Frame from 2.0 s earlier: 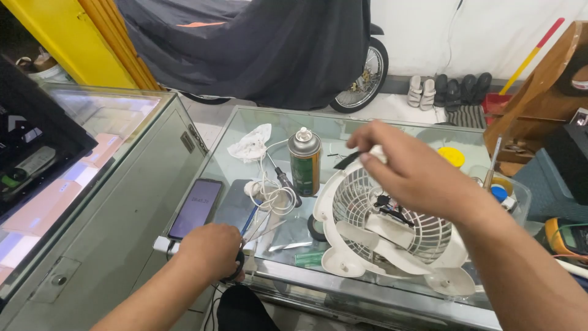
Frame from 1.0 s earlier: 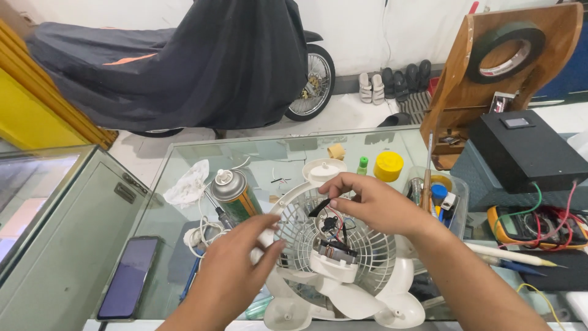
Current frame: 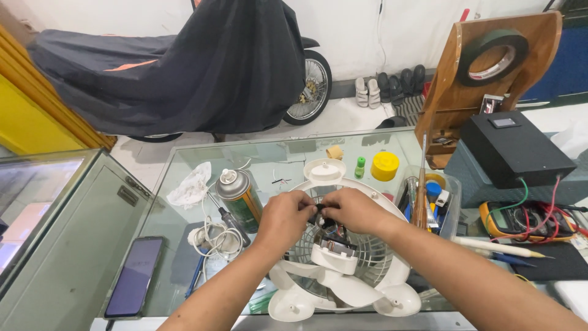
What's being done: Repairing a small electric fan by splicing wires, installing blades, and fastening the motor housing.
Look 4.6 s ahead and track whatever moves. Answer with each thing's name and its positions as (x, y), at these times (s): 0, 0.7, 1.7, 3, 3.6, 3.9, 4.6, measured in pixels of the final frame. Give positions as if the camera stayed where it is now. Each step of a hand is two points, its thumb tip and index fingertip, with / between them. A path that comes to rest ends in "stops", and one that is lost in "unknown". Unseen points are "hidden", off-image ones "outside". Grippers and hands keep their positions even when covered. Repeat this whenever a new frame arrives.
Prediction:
strip of black tape: (320, 208) (318, 201) hidden (329, 202) stops
left hand: (308, 209)/(309, 205) (306, 198)/(310, 198) (321, 204)/(320, 205) (326, 206)/(331, 201) (332, 211)/(328, 198) (331, 210)/(327, 201) (331, 209)/(332, 204)
right hand: (326, 212)/(322, 213) (323, 212)/(318, 210) (329, 209)/(324, 208) (341, 205)/(338, 205) (343, 207)/(342, 208) stops

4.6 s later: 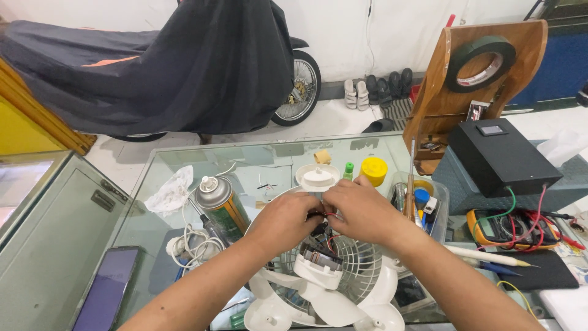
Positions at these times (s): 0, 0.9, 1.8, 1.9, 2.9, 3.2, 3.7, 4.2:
left hand: (320, 218)/(321, 212) (313, 216)/(314, 212) (312, 221)/(309, 217) (310, 217)/(310, 215) (313, 222)/(318, 205) (313, 224)/(313, 213) (312, 213)/(314, 210) (317, 213)/(311, 204)
right hand: (331, 218)/(332, 216) (327, 208)/(334, 203) (327, 213)/(328, 217) (327, 211)/(328, 214) (331, 208)/(331, 218) (331, 205)/(327, 213) (330, 213)/(327, 213) (328, 211)/(328, 212)

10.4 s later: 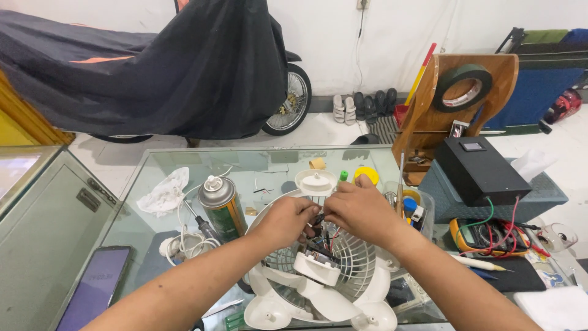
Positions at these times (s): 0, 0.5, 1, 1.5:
left hand: (316, 210)/(320, 214) (317, 233)/(317, 229) (318, 231)/(317, 228) (317, 224)/(318, 223)

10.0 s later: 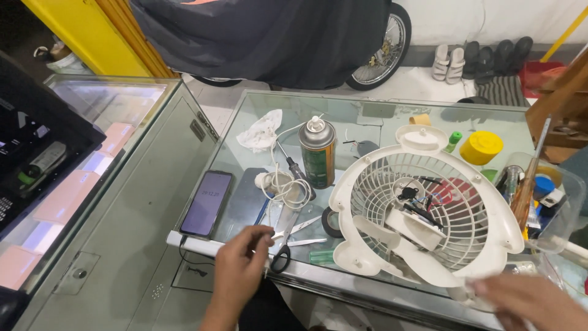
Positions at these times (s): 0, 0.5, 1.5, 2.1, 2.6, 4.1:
fan motor with white blades: (410, 236) (410, 236) (422, 204) (405, 200) (398, 205) (406, 203)
white fan grille housing: (420, 211) (420, 211) (413, 218) (417, 212) (413, 208) (395, 221)
left hand: (269, 241)/(274, 234) (324, 257)/(322, 241) (418, 175)/(411, 168) (396, 180)/(387, 166) (394, 180)/(394, 173) (397, 230)/(414, 178)
right hand: (473, 312)/(469, 298) outside (449, 304)/(499, 252) (448, 299)/(505, 255) (445, 296)/(489, 260) (434, 320)/(438, 277)

